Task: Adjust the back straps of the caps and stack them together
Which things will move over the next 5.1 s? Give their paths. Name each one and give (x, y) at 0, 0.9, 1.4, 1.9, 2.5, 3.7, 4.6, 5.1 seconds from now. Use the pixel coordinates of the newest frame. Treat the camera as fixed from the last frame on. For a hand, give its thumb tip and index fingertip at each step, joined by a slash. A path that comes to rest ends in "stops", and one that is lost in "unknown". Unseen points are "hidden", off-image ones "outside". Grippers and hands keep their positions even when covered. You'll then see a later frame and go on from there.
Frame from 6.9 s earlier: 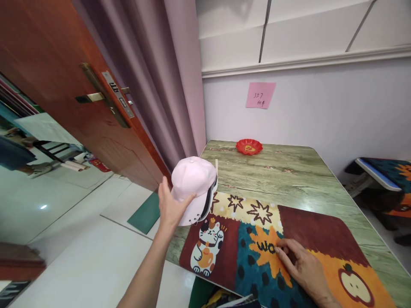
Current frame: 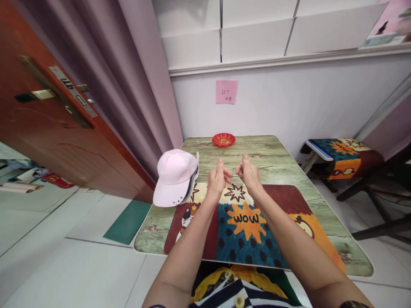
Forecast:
pink baseball cap: (175, 175) (175, 175) (175, 175) (175, 175) (175, 173) (232, 192) (231, 187) (239, 175)
left hand: (222, 164)/(231, 179) (186, 206)/(183, 211) (168, 204)/(165, 207) (168, 201)/(165, 206) (161, 190)/(163, 187) (219, 192)/(218, 188) (207, 167)/(212, 168) (220, 173)/(216, 172)
right hand: (244, 158)/(237, 175) (241, 187)/(241, 190) (240, 188)/(241, 190) (240, 188)/(240, 191) (240, 188)/(240, 191) (247, 188)/(242, 182) (261, 172)/(250, 173) (265, 171)/(266, 168)

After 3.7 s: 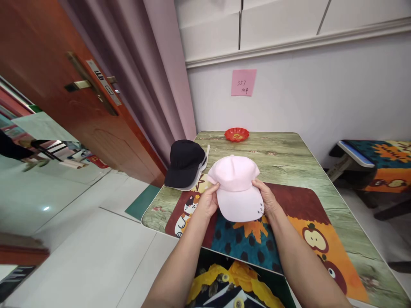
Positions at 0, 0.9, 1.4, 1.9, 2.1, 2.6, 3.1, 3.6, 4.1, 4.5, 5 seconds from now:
pink baseball cap: (236, 186) (235, 181) (244, 168) (240, 185) (240, 185) (235, 186) (239, 190) (241, 187) (237, 184) stops
left hand: (220, 183)/(221, 179) (210, 156)/(216, 157) (219, 161)/(216, 161) (220, 179)/(223, 175) (233, 189)/(233, 181) (225, 198)/(226, 194) (226, 182)/(225, 183) (231, 176)/(230, 173) (229, 176)/(230, 174) (232, 181)/(234, 173) (229, 177)/(227, 172)
right hand: (252, 183)/(247, 177) (269, 167)/(257, 168) (271, 165)/(274, 162) (260, 180)/(258, 175) (247, 176)/(251, 178) (245, 187)/(244, 188) (254, 183)/(251, 182) (252, 174)/(252, 179) (235, 175)/(236, 182) (233, 173)/(235, 181) (241, 170)/(241, 172)

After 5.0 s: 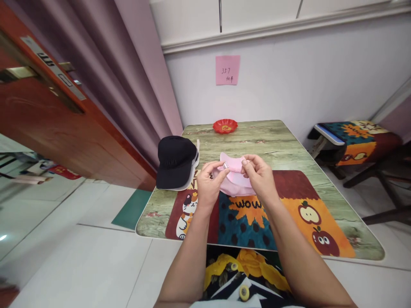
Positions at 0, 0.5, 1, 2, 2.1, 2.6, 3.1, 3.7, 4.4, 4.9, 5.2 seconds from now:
left hand: (230, 170)/(226, 164) (235, 174)/(232, 166) (234, 175)/(231, 168) (238, 181)/(236, 172) (238, 181)/(236, 173) (237, 181)/(236, 176) (232, 180)/(230, 172) (226, 174)/(226, 177) (229, 175)/(228, 178) (239, 185)/(240, 165) (241, 183)/(241, 177)
right hand: (241, 161)/(240, 163) (238, 165)/(240, 175) (234, 169)/(236, 176) (238, 174)/(239, 178) (238, 175)/(239, 179) (238, 172)/(239, 177) (235, 181)/(231, 171) (233, 180)/(231, 172) (236, 179)/(233, 171) (246, 170)/(244, 177) (244, 171)/(245, 177)

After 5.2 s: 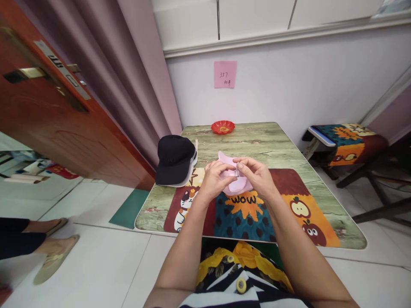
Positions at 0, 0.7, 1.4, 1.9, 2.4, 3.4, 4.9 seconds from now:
right hand: (237, 165)/(239, 172) (236, 170)/(237, 174) (237, 171)/(238, 176) (236, 174)/(238, 177) (236, 173)/(237, 175) (235, 172)/(236, 177) (232, 173)/(233, 169)

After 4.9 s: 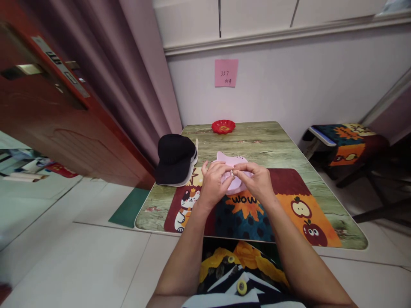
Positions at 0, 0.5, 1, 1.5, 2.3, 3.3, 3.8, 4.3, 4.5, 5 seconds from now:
pink baseball cap: (232, 173) (232, 174) (230, 173) (231, 174) (232, 172) (235, 173) (233, 162) (236, 164) (238, 167) (236, 192)
left hand: (232, 176)/(233, 171) (230, 174)/(231, 168) (232, 171)/(228, 176) (230, 172)/(227, 177) (230, 172)/(233, 166) (212, 175)/(219, 161) (200, 147)/(201, 143) (215, 173)/(214, 153) (216, 167)/(216, 163) (213, 162)/(213, 163)
right hand: (234, 172)/(234, 169) (231, 174)/(229, 168) (231, 173)/(230, 169) (230, 175)/(230, 171) (232, 174)/(230, 168) (255, 177)/(247, 170) (262, 150)/(258, 138) (262, 160)/(261, 159) (264, 162)/(261, 161) (260, 169)/(249, 165)

